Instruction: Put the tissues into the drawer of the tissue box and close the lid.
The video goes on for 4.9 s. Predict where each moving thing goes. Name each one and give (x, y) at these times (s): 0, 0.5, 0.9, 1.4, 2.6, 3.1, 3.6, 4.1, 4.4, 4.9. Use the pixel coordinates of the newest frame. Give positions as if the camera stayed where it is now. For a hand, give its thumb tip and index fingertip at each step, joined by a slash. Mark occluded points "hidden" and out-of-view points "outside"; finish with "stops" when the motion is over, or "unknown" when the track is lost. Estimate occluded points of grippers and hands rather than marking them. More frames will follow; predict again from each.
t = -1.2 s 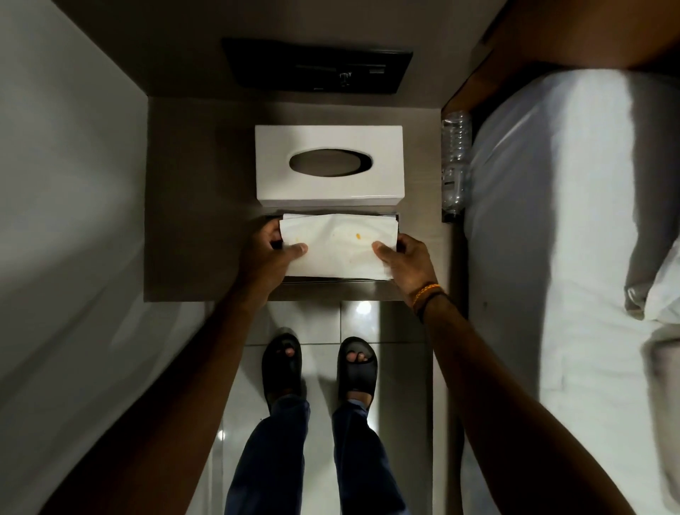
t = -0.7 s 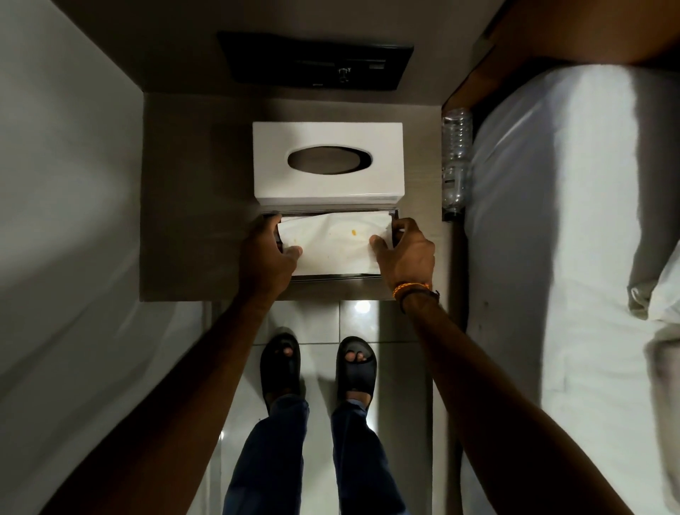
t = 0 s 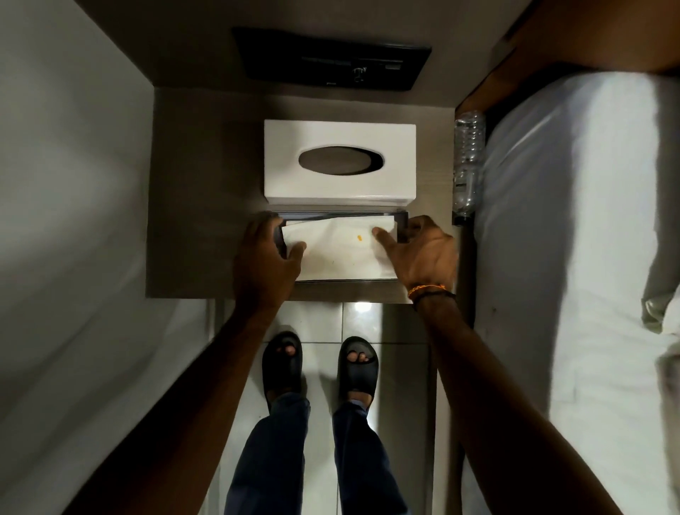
white tissue box lid with oval slot: (340, 161) (341, 158) (341, 162) (347, 235) (338, 247) (333, 248) stops
left hand: (303, 241)/(279, 221) (279, 170)/(272, 172) (264, 179)/(256, 180) (280, 238)/(266, 236) (276, 248)/(263, 245) (270, 247)/(256, 243) (267, 241)/(258, 237) (268, 243)/(265, 245) (267, 244)/(265, 245) (269, 242)/(265, 240)
right hand: (376, 226)/(405, 229) (397, 163)/(397, 178) (414, 167)/(415, 183) (405, 235)/(413, 246) (393, 245)/(405, 255) (387, 248)/(400, 258) (389, 243)/(401, 254) (384, 247)/(395, 245) (385, 248)/(394, 241) (347, 236)/(360, 239)

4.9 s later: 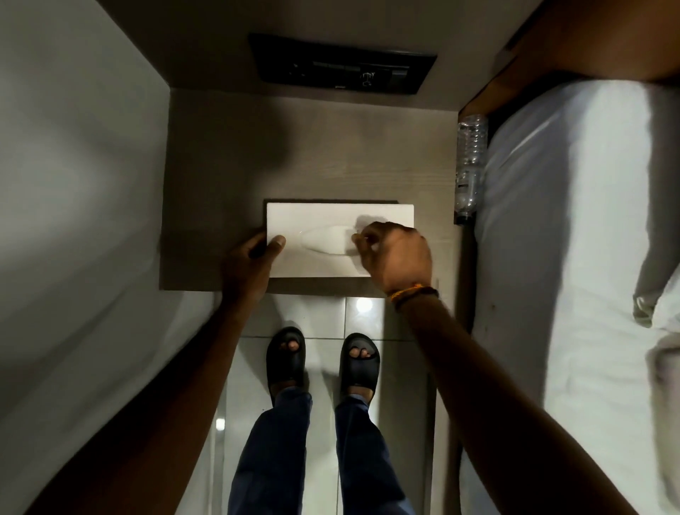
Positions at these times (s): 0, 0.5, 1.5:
right hand: (354, 232)/(365, 235) (337, 233)/(344, 228) (351, 212)/(365, 218)

